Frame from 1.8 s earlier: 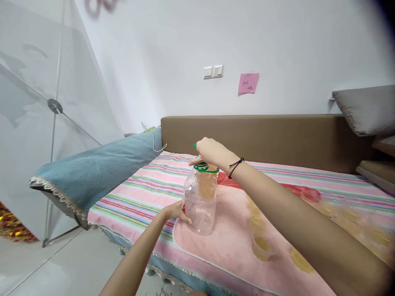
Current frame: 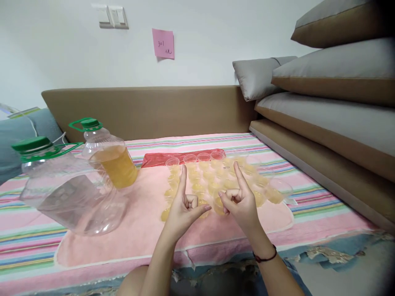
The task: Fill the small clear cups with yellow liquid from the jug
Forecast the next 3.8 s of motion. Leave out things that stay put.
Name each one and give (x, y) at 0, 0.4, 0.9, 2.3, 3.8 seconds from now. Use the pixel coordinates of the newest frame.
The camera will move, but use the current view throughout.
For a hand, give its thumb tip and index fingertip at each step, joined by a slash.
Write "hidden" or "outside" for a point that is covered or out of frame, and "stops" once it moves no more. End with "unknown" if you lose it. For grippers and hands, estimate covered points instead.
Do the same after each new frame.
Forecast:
green bottle cap: (31, 145) (31, 145) (31, 145) (31, 145) (133, 189)
empty clear plastic jug with green handle: (74, 193) (74, 193) (74, 193) (70, 201) (91, 203)
left hand: (210, 203)/(180, 169) (211, 207)/(182, 170) (212, 213)/(181, 173) (96, 208)/(19, 234) (107, 217)/(43, 230)
right hand: (219, 192)/(234, 165) (216, 198)/(239, 163) (214, 208)/(232, 166) (185, 200)/(189, 207) (123, 183)/(129, 178)

